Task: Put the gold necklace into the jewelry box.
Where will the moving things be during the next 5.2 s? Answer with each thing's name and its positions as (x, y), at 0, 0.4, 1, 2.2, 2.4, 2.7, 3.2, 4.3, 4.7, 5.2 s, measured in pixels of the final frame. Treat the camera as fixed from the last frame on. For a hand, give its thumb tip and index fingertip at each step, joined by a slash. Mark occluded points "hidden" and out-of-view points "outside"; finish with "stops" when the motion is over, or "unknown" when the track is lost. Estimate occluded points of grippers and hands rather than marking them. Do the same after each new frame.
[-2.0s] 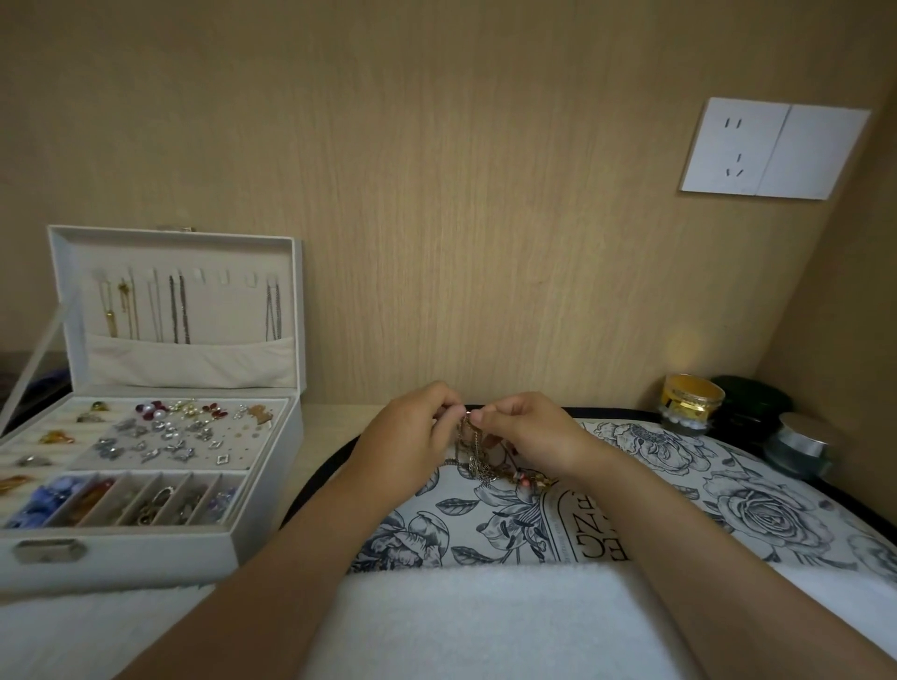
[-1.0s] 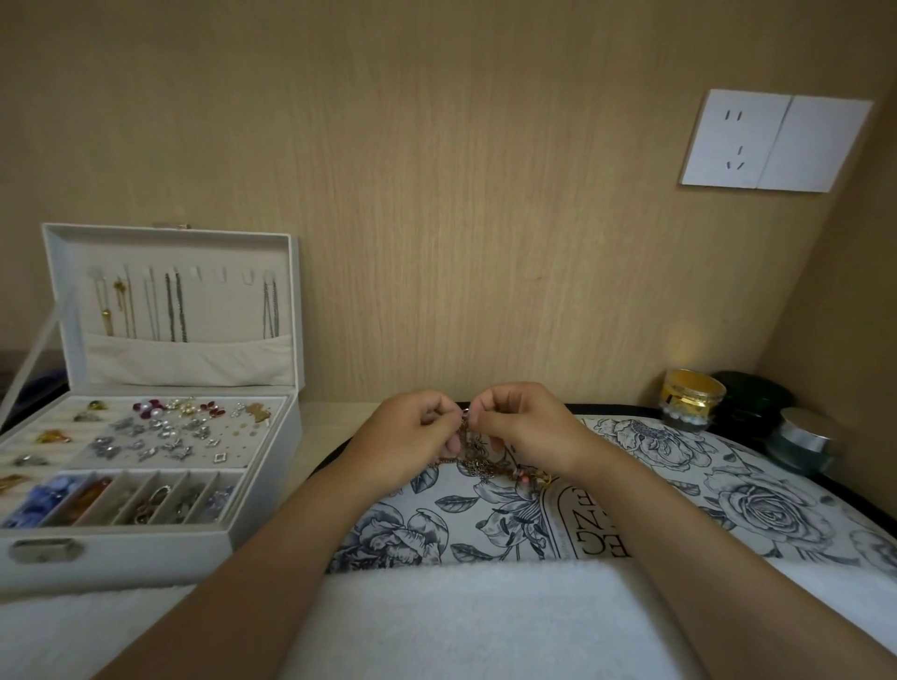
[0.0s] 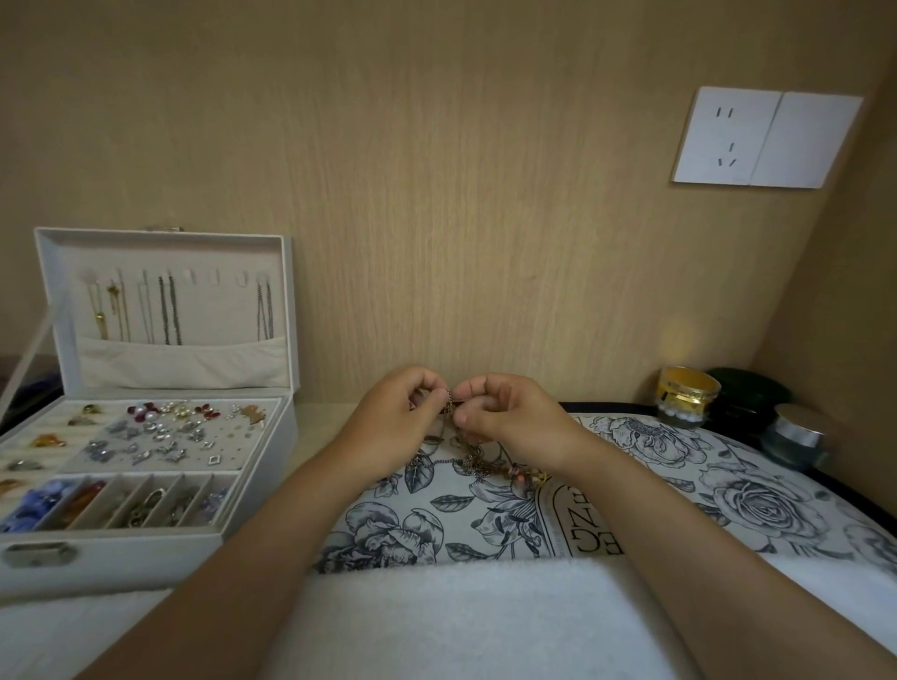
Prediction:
tangled gold necklace chains with pendants: (479, 457) (477, 451) (461, 421) (478, 433) (492, 423) (458, 443) (479, 439) (460, 445) (466, 433) (474, 436)
left hand: (445, 389)/(451, 394) (443, 383)/(455, 402) (419, 343)/(413, 375) (422, 367)/(414, 393) (419, 365)/(420, 393) (453, 363)/(456, 392) (437, 415)/(410, 422) (459, 440)/(453, 437) (425, 390)/(430, 404) (394, 372)/(400, 396)
right hand: (452, 415)/(449, 403) (459, 418)/(453, 421) (461, 423)/(463, 427) (509, 415)/(509, 431) (531, 414)/(526, 429) (458, 423)/(447, 408) (482, 411)/(476, 419) (468, 447)/(467, 442) (475, 442)/(473, 445) (485, 439)/(485, 444)

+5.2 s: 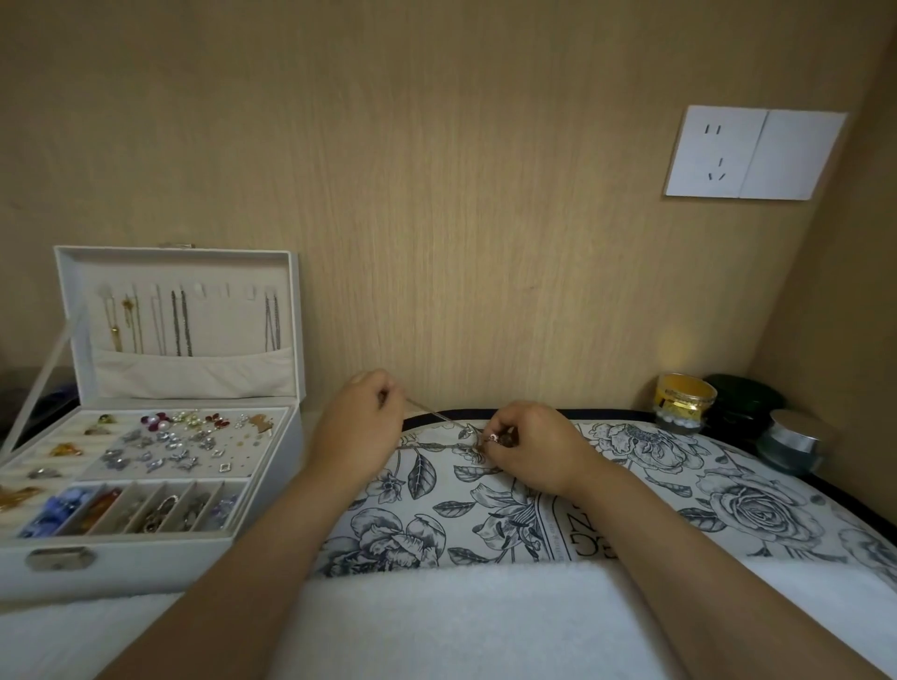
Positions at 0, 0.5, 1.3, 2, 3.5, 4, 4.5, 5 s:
tangled gold necklace chains with pendants: (475, 443) (482, 449) (478, 447) (479, 460) (468, 496) (456, 494) (453, 476) (463, 461)
left hand: (396, 381)/(403, 404) (390, 439)/(371, 454) (450, 408)/(455, 421) (464, 417)/(470, 437) (445, 466)/(436, 489) (413, 437)/(423, 446) (387, 411)/(394, 421) (364, 441)/(375, 430)
right hand: (485, 446)/(486, 451) (499, 427)/(489, 434) (493, 406)/(513, 433) (467, 438)/(459, 435) (469, 456)/(474, 468) (475, 467)/(473, 474) (484, 468)/(487, 475) (495, 459)/(469, 431)

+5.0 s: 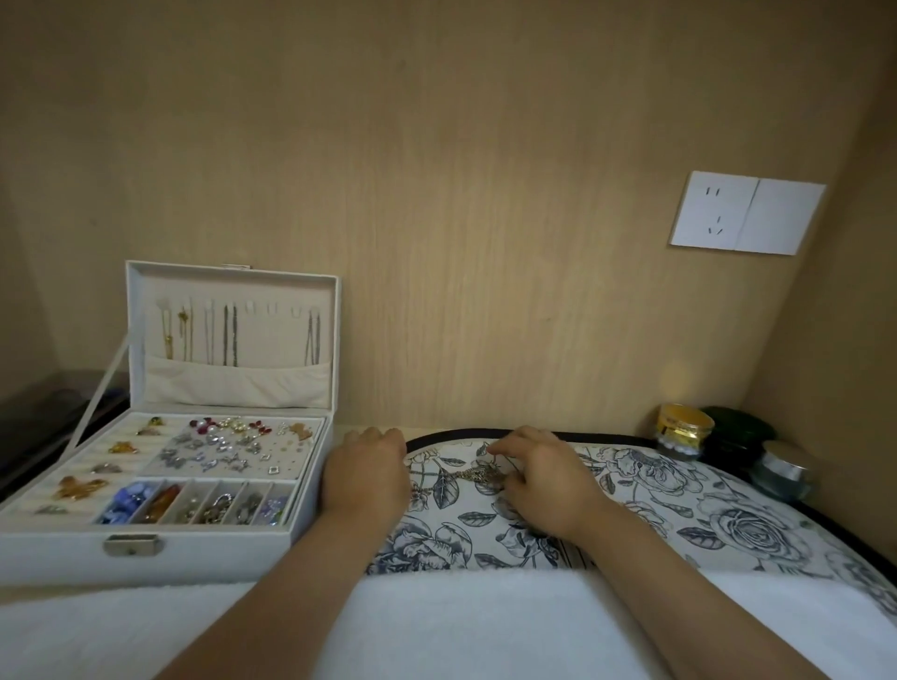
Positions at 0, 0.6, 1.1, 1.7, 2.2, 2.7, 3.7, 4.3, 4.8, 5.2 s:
tangled gold necklace chains with pendants: (484, 475) (473, 469) (485, 493) (481, 485) (472, 489) (497, 486) (497, 482) (494, 483) (493, 475) (498, 468)
left hand: (393, 452)/(402, 442) (436, 446)/(441, 457) (473, 478)/(482, 466) (416, 461)/(428, 457) (462, 476)/(470, 473) (479, 495)/(468, 444) (486, 452)/(495, 463) (485, 460)/(489, 480) (457, 432)/(470, 458) (472, 433)/(477, 458)
right hand: (514, 475)/(489, 448) (493, 466)/(487, 468) (503, 490)/(486, 480) (506, 476)/(507, 483) (475, 476)/(465, 472) (510, 456)/(510, 475) (484, 433)/(481, 449) (500, 459)/(507, 457) (493, 457)/(496, 465) (509, 422)/(515, 430)

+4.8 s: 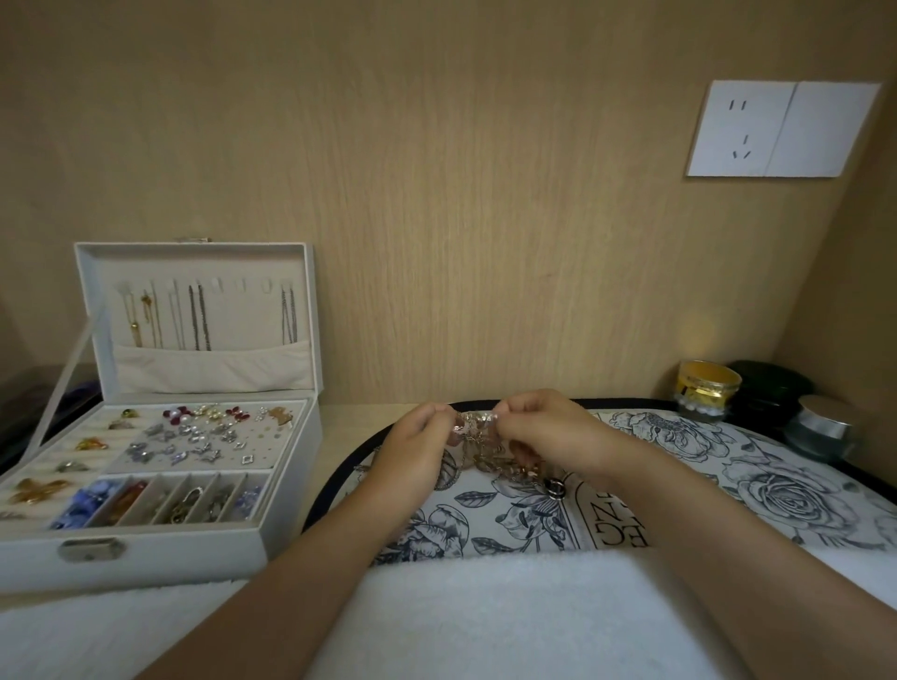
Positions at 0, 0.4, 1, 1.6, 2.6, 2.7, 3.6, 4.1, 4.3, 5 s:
left hand: (449, 407)/(464, 435) (464, 408)/(471, 434) (473, 408)/(475, 418) (468, 422)/(470, 418) (464, 413)/(466, 407) (467, 415)/(470, 409) (471, 419)/(475, 424) (480, 419)/(477, 433) (455, 402)/(453, 412) (475, 452)/(478, 442)
right hand: (489, 432)/(492, 441) (503, 394)/(510, 402) (482, 394)/(480, 407) (480, 426)/(481, 401) (479, 405)/(472, 414) (472, 411)/(465, 410) (476, 415)/(472, 432) (497, 441)/(504, 450) (499, 415)/(504, 415) (512, 422)/(510, 422)

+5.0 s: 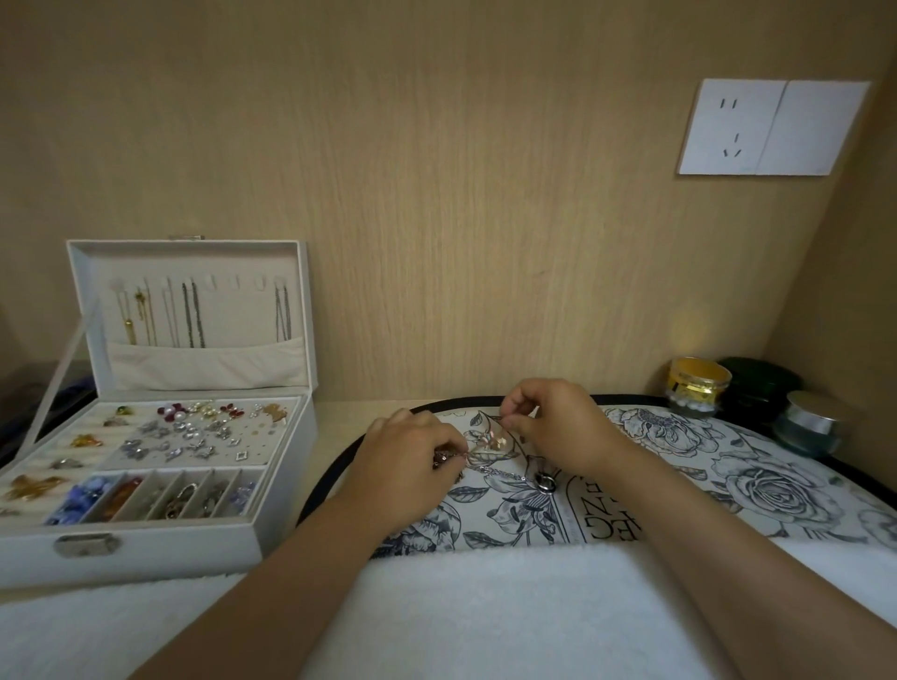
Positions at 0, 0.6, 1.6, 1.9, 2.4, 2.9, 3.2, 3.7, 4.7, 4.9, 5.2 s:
tangled gold necklace chains with pendants: (489, 443) (474, 450) (473, 445) (460, 455) (471, 453) (469, 463) (468, 460) (470, 453) (478, 452) (482, 441) (512, 458)
left hand: (468, 448)/(471, 438) (449, 453)/(466, 442) (445, 419)/(463, 407) (452, 419)/(466, 408) (471, 458)/(471, 420) (467, 465)/(472, 425) (473, 463)/(473, 426) (466, 461)/(473, 432) (457, 430)/(465, 464) (465, 424)/(467, 457) (480, 438)/(483, 469)
right hand: (505, 418)/(502, 418) (489, 463)/(490, 469) (494, 419)/(487, 422) (466, 436)/(459, 438) (485, 428)/(485, 429) (463, 449)/(469, 443) (472, 445)/(472, 449) (478, 428)/(481, 438) (474, 406)/(498, 441) (487, 402)/(502, 431) (500, 439)/(522, 456)

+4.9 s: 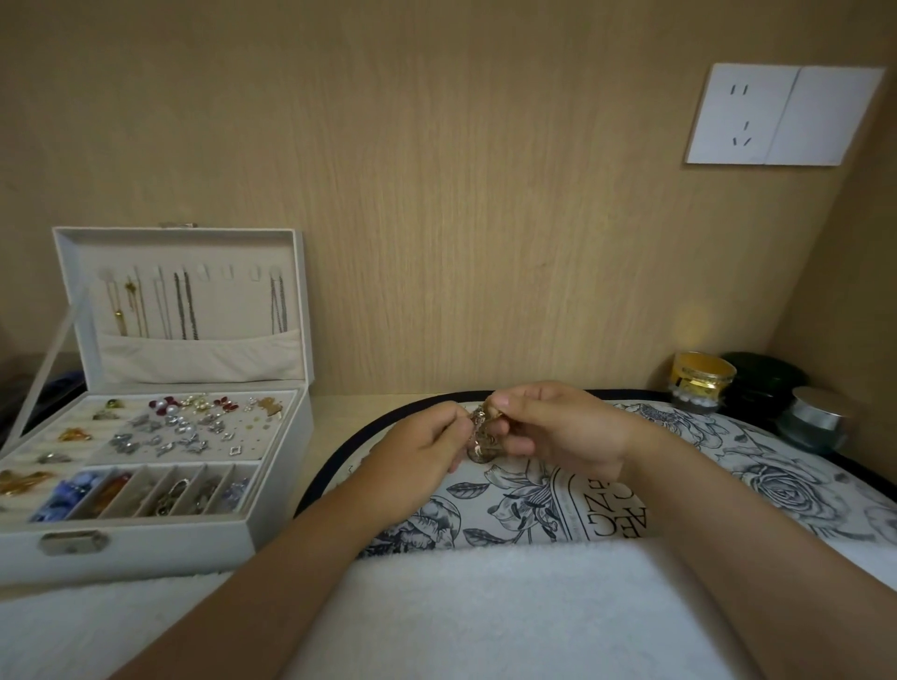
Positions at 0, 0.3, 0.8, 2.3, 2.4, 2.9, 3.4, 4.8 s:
tangled gold necklace chains with pendants: (484, 436) (514, 454) (526, 452) (511, 429) (518, 429) (530, 435) (536, 446) (534, 416)
left hand: (465, 419)/(468, 452) (481, 433)/(484, 465) (529, 421)/(530, 424) (516, 392)/(525, 401) (515, 390)/(525, 402) (517, 404)/(526, 409) (534, 420)/(547, 424) (528, 452)/(517, 416)
right hand: (488, 396)/(504, 426) (501, 434)/(524, 451) (516, 407)/(532, 432) (521, 423)/(537, 440) (527, 417)/(541, 431) (548, 417)/(556, 431) (549, 430)/(542, 434) (538, 330)/(535, 337)

